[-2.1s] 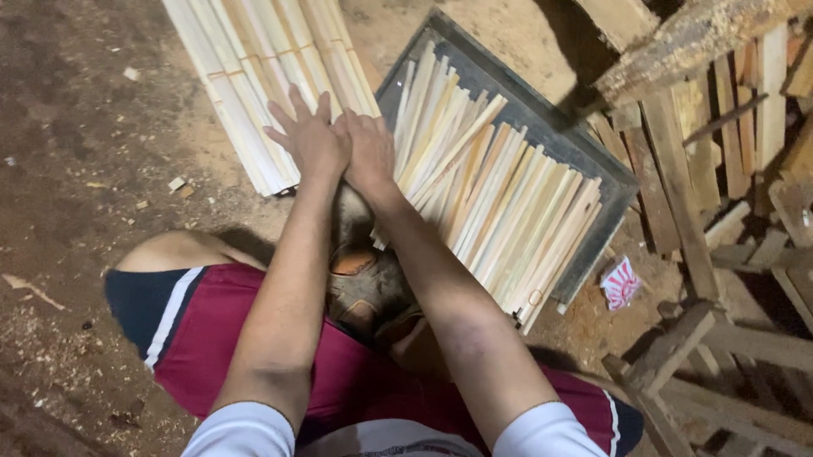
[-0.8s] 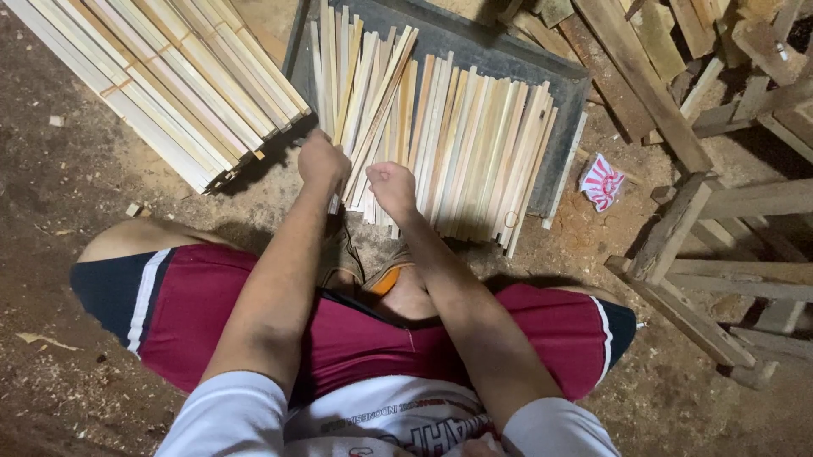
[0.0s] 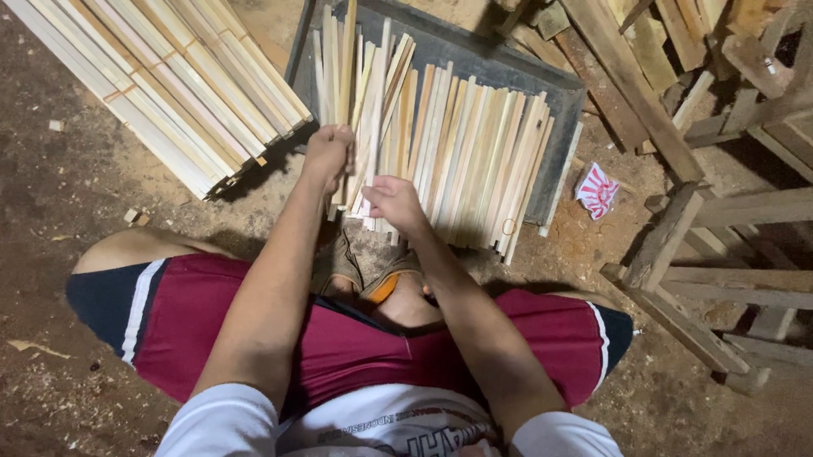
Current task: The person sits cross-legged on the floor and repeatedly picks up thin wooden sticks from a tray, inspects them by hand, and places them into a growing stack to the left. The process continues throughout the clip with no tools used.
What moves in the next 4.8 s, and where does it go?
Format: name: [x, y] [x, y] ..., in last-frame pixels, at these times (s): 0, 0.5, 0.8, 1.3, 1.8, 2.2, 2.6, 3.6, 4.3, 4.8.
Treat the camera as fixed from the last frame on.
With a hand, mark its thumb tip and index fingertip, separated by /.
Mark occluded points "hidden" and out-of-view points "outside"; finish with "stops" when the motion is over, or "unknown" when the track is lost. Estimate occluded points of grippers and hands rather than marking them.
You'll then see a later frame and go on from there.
bundle of tan and white wooden sticks: [346, 102] [406, 116] [399, 123] [322, 110] [326, 106] [355, 112] [376, 123] [383, 119] [414, 132] [355, 125]
left hand: [345, 129]/[355, 140] [411, 147]/[407, 140] [402, 139]/[406, 140] [328, 110]/[332, 110] [333, 113]/[338, 117] [360, 129]/[364, 136] [368, 137]/[381, 145] [377, 127]/[395, 137] [409, 134]/[419, 147] [366, 109]/[374, 122]
right hand: [366, 188]/[372, 183] [397, 196]/[397, 181] [394, 209]/[392, 195] [343, 175]/[364, 178] [366, 166]/[375, 169] [398, 183]/[409, 186] [403, 202]/[411, 197] [411, 238]/[417, 234] [404, 231]/[409, 220] [396, 198]/[406, 198]

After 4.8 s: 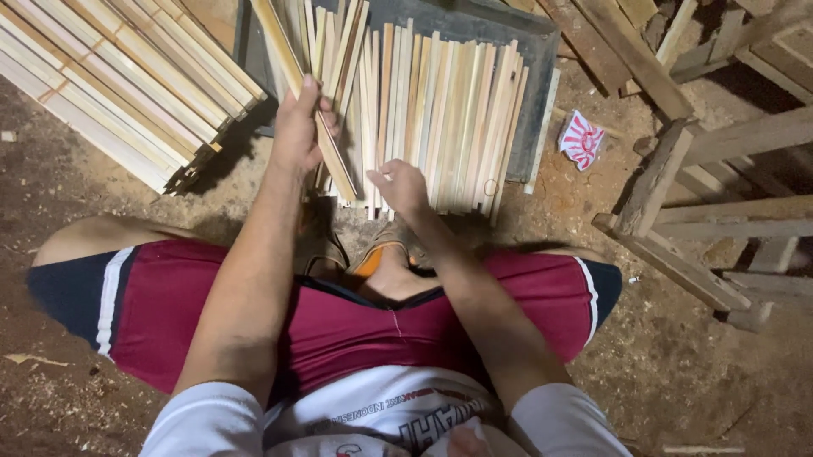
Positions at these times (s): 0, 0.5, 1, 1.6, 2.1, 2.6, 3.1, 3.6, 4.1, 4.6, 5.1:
bundle of tan and white wooden sticks: [302, 95] [334, 80] [406, 60] [402, 85] [454, 94] [467, 117] [518, 116] [499, 103] [494, 80] [458, 124] [471, 145]
left hand: [311, 76]/[322, 89] [346, 78]/[355, 94] [419, 81]/[423, 97] [422, 66]/[423, 90] [500, 92]/[483, 94] [505, 110]/[487, 119] [412, 74]/[420, 100] [523, 110]/[523, 81] [512, 90]/[519, 77] [482, 100]/[477, 117] [497, 130]/[494, 143]
right hand: [367, 171]/[379, 170] [403, 163]/[403, 161] [406, 157]/[418, 145] [506, 168]/[486, 156] [437, 167]/[442, 176] [440, 166]/[467, 150] [514, 118]/[520, 105] [488, 115]/[477, 132] [458, 130]/[457, 134] [514, 182]/[520, 199] [509, 168]/[508, 169]

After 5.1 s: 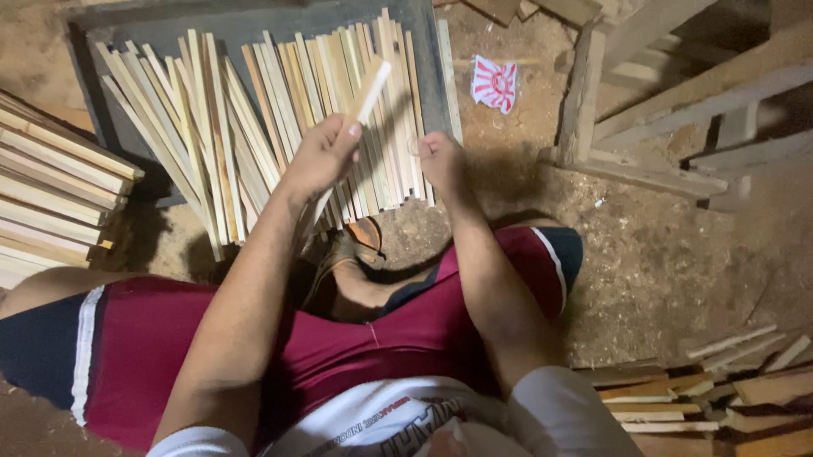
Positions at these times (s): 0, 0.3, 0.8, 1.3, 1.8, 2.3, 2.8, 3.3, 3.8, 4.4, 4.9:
bundle of tan and white wooden sticks: [340, 150] [358, 147] [359, 185] [336, 181] [354, 184] [300, 185] [327, 191] [310, 170] [233, 152] [233, 137] [202, 153]
thin rubber band: [417, 149] [395, 121] [384, 142] [372, 163] [419, 135] [324, 189] [429, 125] [326, 162] [233, 143] hidden hidden
left hand: [357, 126]/[366, 137] [366, 129]/[369, 108] [375, 180]/[375, 200] [350, 163]/[359, 178] [372, 176]/[368, 193] [298, 109]/[311, 140] [376, 188]/[358, 179] [332, 158]/[305, 110] [170, 71]/[179, 68] [208, 107]/[231, 125] [135, 117]/[179, 122]
right hand: [418, 145]/[419, 146] [394, 119]/[392, 112] [418, 97]/[419, 94] [375, 146]/[362, 152] [436, 86]/[419, 82] [335, 233]/[349, 243] [455, 73]/[439, 99] [329, 177]/[332, 159] [304, 244]/[308, 240] [296, 228]/[301, 213] [384, 166]/[347, 158]

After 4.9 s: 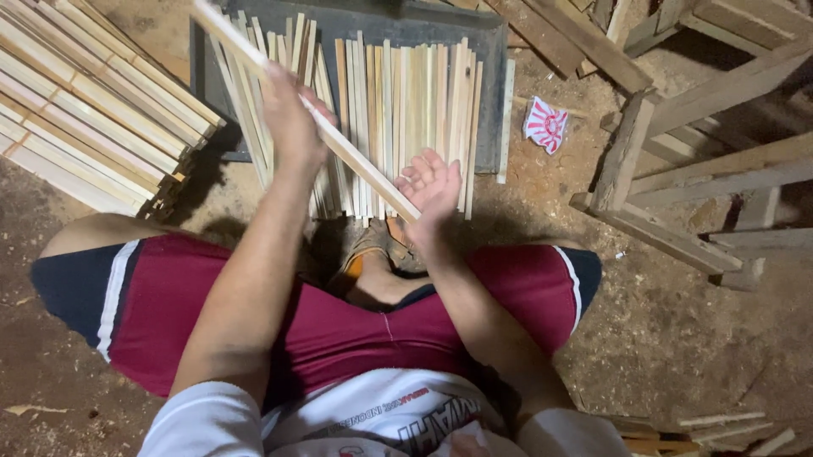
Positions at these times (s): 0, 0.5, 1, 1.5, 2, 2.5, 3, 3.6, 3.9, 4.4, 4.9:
bundle of tan and white wooden sticks: [309, 112] [290, 97] [181, 93] [83, 67] [79, 54] [147, 69] stops
thin rubber band: hidden hidden [190, 97] [90, 65] [86, 53] hidden hidden hidden hidden hidden hidden
left hand: [271, 65]/[303, 79] [293, 92]/[314, 105] [215, 116]/[192, 105] [143, 109]/[127, 103] [149, 102]/[137, 102] [277, 127]/[278, 130] [334, 135]/[361, 134] [360, 128]/[374, 126] [317, 104]/[330, 109] [283, 175]/[275, 173] [293, 144]/[275, 143]
right hand: [457, 163]/[422, 151] [344, 195]/[352, 173] [260, 180]/[266, 168] [173, 137]/[191, 134] [157, 112]/[161, 104] [295, 132]/[304, 117] [317, 149]/[314, 118] [338, 153]/[338, 120] [356, 157]/[375, 144] [358, 172]/[363, 167] [346, 181]/[343, 178]

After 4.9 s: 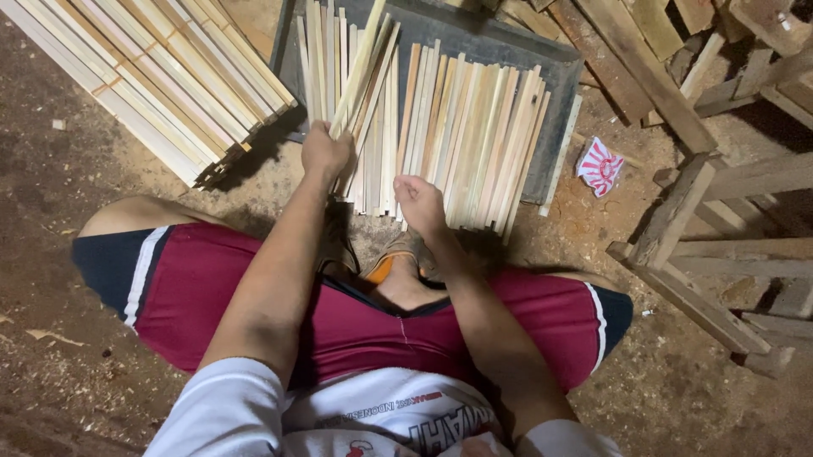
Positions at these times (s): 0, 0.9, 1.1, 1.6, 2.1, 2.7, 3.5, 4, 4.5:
bundle of pale wooden sticks: [352, 89] [397, 100] [405, 101] [404, 105] [314, 109] [309, 117] [340, 105] [335, 93] [307, 101]
left hand: [351, 137]/[333, 132] [391, 122]/[402, 135] [400, 135]/[402, 131] [407, 139]/[403, 129] [315, 105]/[321, 108] [305, 107]/[318, 112] [337, 110]/[343, 106] [337, 95]/[349, 99] [318, 97]/[321, 102]
right hand: [394, 183]/[391, 179] [405, 163]/[405, 152] [408, 167]/[416, 153] [399, 172]/[403, 166] [366, 172]/[368, 176] [358, 153]/[363, 158] [372, 173]/[372, 170] [360, 178]/[363, 174] [371, 162]/[383, 161]

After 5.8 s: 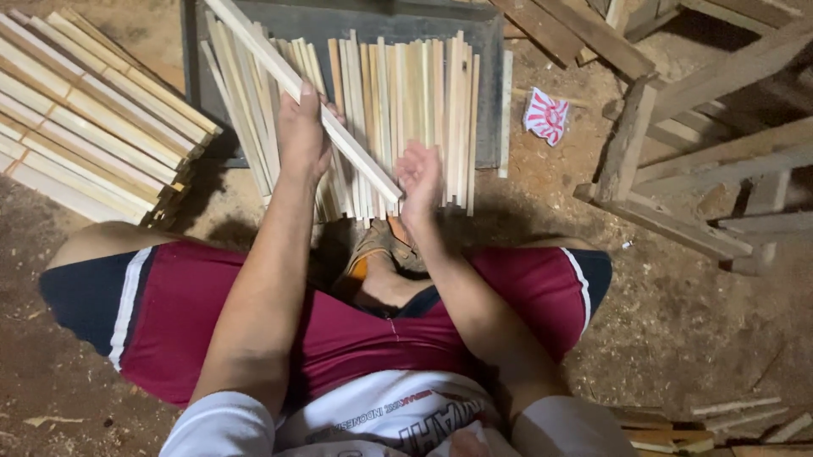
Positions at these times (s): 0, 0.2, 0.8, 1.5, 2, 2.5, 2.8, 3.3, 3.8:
bundle of pale wooden sticks: [305, 99] [323, 94] [361, 99] [390, 145] [393, 142] [422, 155] [411, 166] [403, 167] [405, 171]
thin rubber band: hidden hidden hidden hidden hidden [448, 143] [442, 143] [434, 148] [436, 158]
left hand: [309, 81]/[311, 89] [337, 89]/[336, 90] [363, 62]/[367, 79] [410, 122]/[409, 129] [413, 127]/[413, 133] [448, 130]/[458, 134] [434, 134]/[442, 147] [427, 138]/[433, 154] [425, 145]/[435, 158]
right hand: [429, 152]/[407, 146] [447, 148]/[420, 139] [368, 202]/[379, 197] [487, 169]/[484, 174] [490, 162]/[487, 168] [460, 136]/[452, 134] [457, 138]/[450, 136] [448, 143]/[441, 143] [446, 149]/[442, 152]

